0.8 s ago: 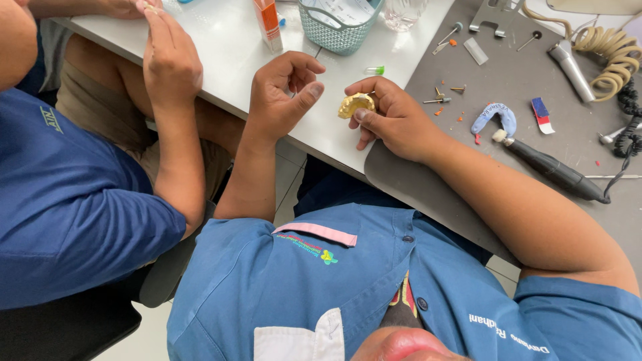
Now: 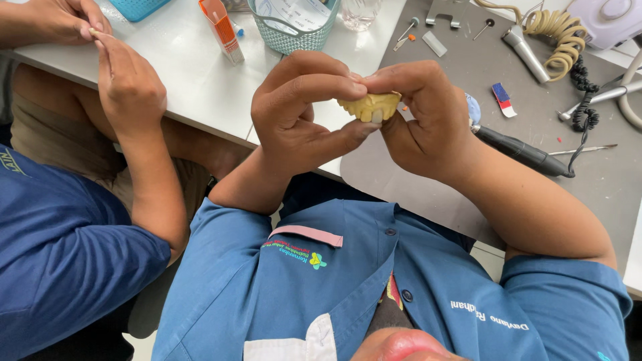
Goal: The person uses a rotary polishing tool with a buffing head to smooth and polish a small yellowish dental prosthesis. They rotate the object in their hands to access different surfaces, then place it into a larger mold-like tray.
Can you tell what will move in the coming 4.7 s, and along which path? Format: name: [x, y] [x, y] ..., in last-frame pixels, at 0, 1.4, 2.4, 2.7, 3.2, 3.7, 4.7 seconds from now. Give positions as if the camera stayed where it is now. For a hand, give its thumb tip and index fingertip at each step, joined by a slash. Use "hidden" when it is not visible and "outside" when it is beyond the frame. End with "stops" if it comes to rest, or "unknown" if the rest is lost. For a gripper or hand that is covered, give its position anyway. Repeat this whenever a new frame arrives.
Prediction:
yellow dental cast: [371, 105] [377, 93] [388, 120] [372, 116] [409, 115] [449, 115] [452, 121]
small cream tooth prosthesis: hidden hidden hidden hidden hidden [521, 70] outside
left hand: [377, 127]/[358, 86] [360, 91]/[359, 78] [386, 110]/[388, 102] [375, 104]/[374, 100] [348, 87]/[356, 57] [459, 107]/[460, 96] [450, 125]/[456, 109]
right hand: [373, 103]/[381, 83] [369, 103]/[370, 47] [443, 165]/[437, 127] [421, 168]/[406, 136] [364, 86]/[364, 66] [549, 82]/[550, 77] outside

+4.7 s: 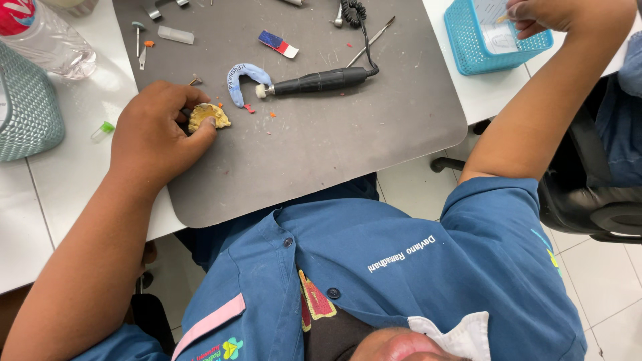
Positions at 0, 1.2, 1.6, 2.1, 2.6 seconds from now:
yellow dental cast: [209, 117] [201, 123] [199, 96] [208, 107] [210, 109]
left hand: [210, 122]/[201, 103] [207, 133]/[198, 108] [204, 103]/[191, 83] [223, 125]/[204, 93] [223, 121]/[211, 91]
right hand: [517, 8]/[522, 7] [399, 89]/[392, 62] [223, 110]/[204, 75] [227, 100]/[227, 85] [228, 105]/[230, 90]

